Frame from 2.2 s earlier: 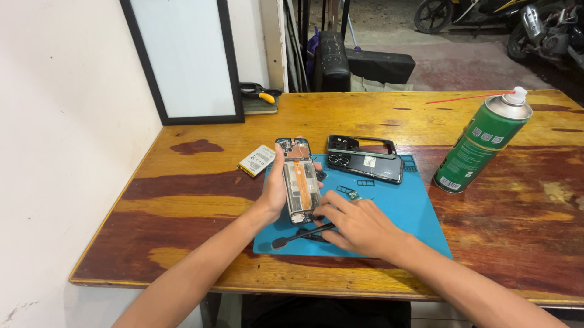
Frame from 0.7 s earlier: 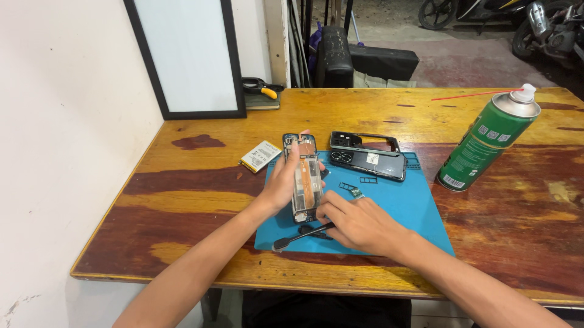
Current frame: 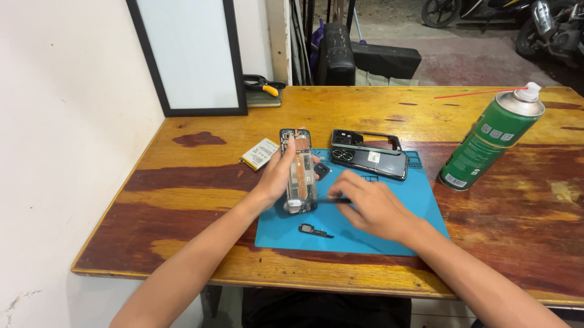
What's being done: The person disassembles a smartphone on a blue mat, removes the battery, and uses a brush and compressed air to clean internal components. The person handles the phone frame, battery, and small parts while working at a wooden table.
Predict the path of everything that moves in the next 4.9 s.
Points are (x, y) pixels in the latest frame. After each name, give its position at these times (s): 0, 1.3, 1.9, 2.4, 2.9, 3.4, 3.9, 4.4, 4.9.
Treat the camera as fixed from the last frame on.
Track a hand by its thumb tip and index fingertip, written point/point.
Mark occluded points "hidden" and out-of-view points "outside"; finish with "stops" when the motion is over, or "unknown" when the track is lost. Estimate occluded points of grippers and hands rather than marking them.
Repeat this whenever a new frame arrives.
opened smartphone chassis: (299, 171) (306, 176) (306, 175) (298, 168) (313, 176) (343, 180) (349, 207) (346, 211) (347, 215)
black toothbrush: (326, 201) (409, 121) (375, 138) (386, 136) (362, 149) (364, 146) (353, 164) (350, 170) (358, 157)
left hand: (289, 138)/(310, 150) (292, 137)/(322, 149) (293, 138)/(324, 149) (298, 142)/(312, 144) (309, 150)/(326, 146) (307, 151)/(310, 143) (317, 213)/(311, 187) (310, 233)/(304, 196) (318, 185)/(296, 154)
right hand: (339, 208)/(335, 196) (391, 135)/(388, 140) (368, 156)/(372, 151) (377, 143)/(376, 154) (345, 172)/(369, 179) (361, 169)/(380, 172) (356, 191)/(376, 186) (352, 189)/(369, 189) (361, 174)/(377, 178)

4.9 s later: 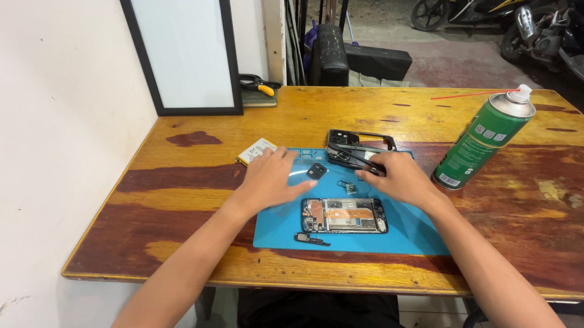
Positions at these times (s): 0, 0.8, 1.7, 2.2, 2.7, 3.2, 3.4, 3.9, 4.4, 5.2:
black toothbrush: (356, 158) (350, 161) (340, 165) (326, 181) (334, 175) (334, 170) (336, 169) (336, 174) (330, 188) (352, 170)
clear phone back panel: (294, 176) (297, 176) (294, 166) (294, 156) (289, 157) (305, 157) (309, 164) (302, 157) (245, 167) (233, 167)
black square camera lens cover: (316, 171) (325, 167) (331, 197) (331, 197) (331, 197) (331, 197) (331, 197) (331, 197) (332, 186) (335, 167)
left hand: (316, 186)/(293, 154) (303, 154)/(306, 157) (274, 129)/(315, 134) (259, 126)/(298, 110) (290, 134)/(286, 125) (287, 133)/(308, 130) (292, 136)/(314, 136) (283, 131)/(303, 132) (256, 129)/(246, 143) (328, 176)/(332, 186)
right hand: (359, 175)/(374, 179) (351, 171)/(361, 167) (348, 173)/(352, 178) (336, 187)/(348, 196) (342, 181)/(352, 189) (343, 175)/(354, 183) (342, 175)/(350, 178) (341, 178)/(351, 184) (341, 195)/(337, 192) (345, 177)/(347, 162)

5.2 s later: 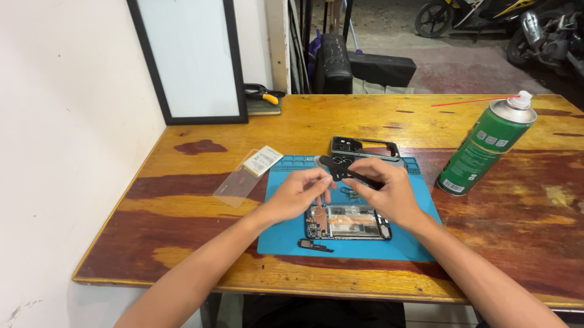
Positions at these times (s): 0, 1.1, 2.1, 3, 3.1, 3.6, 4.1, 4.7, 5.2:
opened smartphone chassis: (348, 222) (348, 222) (348, 222) (348, 222) (348, 222) (348, 222) (341, 210) (329, 192) (325, 188)
black toothbrush: (353, 174) (354, 165) (349, 168) (329, 168) (349, 172) (342, 170) (341, 172) (318, 193) (319, 197)
black square camera lens cover: (337, 171) (296, 176) (296, 176) (296, 176) (296, 176) (296, 176) (296, 176) hidden hidden
left hand: (330, 180)/(334, 190) (315, 164)/(288, 175) outside (358, 251)/(369, 252) (360, 214)/(346, 211) (327, 209)/(332, 197) (337, 189)/(332, 187) (325, 166)/(314, 187) (327, 166)/(318, 177)
right hand: (347, 182)/(348, 166) (352, 176)/(358, 180) (351, 175)/(358, 178) (352, 183)/(357, 179) (354, 184)/(359, 179) (354, 181)/(359, 181) (347, 204)/(354, 189) (346, 189)/(333, 177) (349, 193)/(331, 182)

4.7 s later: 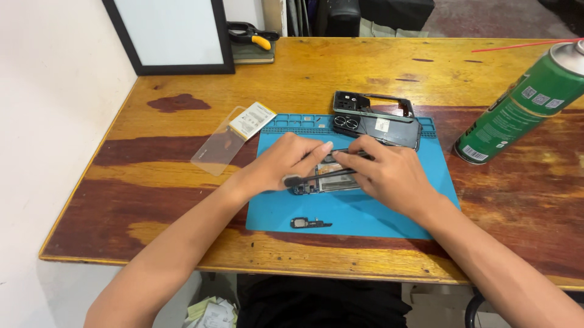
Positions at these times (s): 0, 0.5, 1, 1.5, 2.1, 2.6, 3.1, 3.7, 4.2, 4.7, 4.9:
opened smartphone chassis: (333, 175) (329, 170) (331, 171) (331, 171) (321, 174) (323, 169) (322, 172) (324, 170) (330, 168) stops
black toothbrush: (320, 176) (321, 180) (322, 184) (324, 188) (314, 188) (315, 191) (315, 195) (320, 198) (327, 194) (321, 191) (320, 189)
left hand: (329, 145)/(316, 168) (332, 143)/(320, 155) (334, 144)/(322, 156) (334, 145)/(321, 157) (326, 143)/(322, 156) (328, 142)/(320, 155) (332, 144)/(323, 153) (330, 143)/(320, 154) (322, 181)/(324, 158) (324, 179)/(320, 159) (324, 180)/(320, 159)
right hand: (353, 170)/(339, 157) (357, 175)/(335, 163) (362, 178)/(340, 167) (361, 181)/(341, 167) (330, 172)/(331, 157) (344, 176)/(328, 158) (346, 177)/(329, 161) (356, 188)/(333, 169) (353, 191)/(333, 167) (345, 189)/(327, 163) (345, 188)/(328, 163)

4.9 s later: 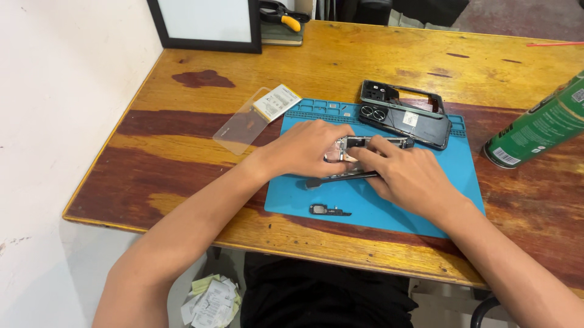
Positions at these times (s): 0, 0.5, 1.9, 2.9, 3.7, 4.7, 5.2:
black toothbrush: (343, 178) (345, 179) (330, 181) (335, 182) (350, 170) (347, 180) (353, 174)
right hand: (369, 179)/(354, 152) (371, 180)/(362, 160) (355, 170)/(362, 158) (363, 171)/(365, 161) (369, 175)/(366, 157) (367, 177)/(364, 162) (378, 169)/(373, 152)

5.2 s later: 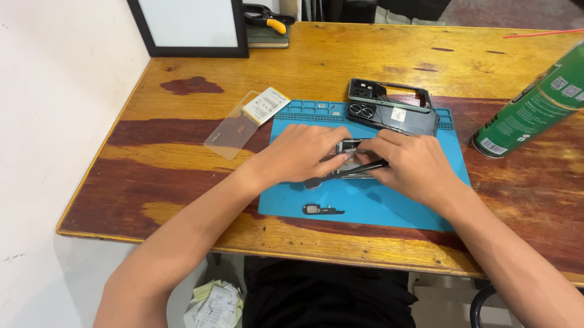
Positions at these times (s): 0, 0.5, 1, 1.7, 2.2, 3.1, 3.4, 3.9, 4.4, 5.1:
opened smartphone chassis: (351, 159) (353, 157) (353, 158) (353, 146) (351, 144) (349, 145) (352, 145) (350, 161) (352, 154) (349, 154)
black toothbrush: (346, 173) (353, 170) (349, 162) (362, 153) (355, 154) (347, 160) (346, 165) (369, 144) (370, 124) (366, 121)
left hand: (346, 158)/(342, 144) (350, 145)/(349, 140) (353, 152)/(347, 143) (343, 134)/(339, 132) (341, 133)/(336, 128) (339, 135)/(335, 128) (341, 137)/(347, 120) (340, 147)/(352, 140) (347, 147)/(358, 135) (343, 144)/(348, 143)
right hand: (370, 167)/(364, 150) (371, 163)/(367, 142) (380, 156)/(372, 143) (390, 154)/(375, 126) (387, 152)/(381, 140) (380, 142)/(381, 140) (380, 149)/(375, 142) (388, 149)/(383, 135) (372, 136)/(377, 145) (371, 136)/(377, 147)

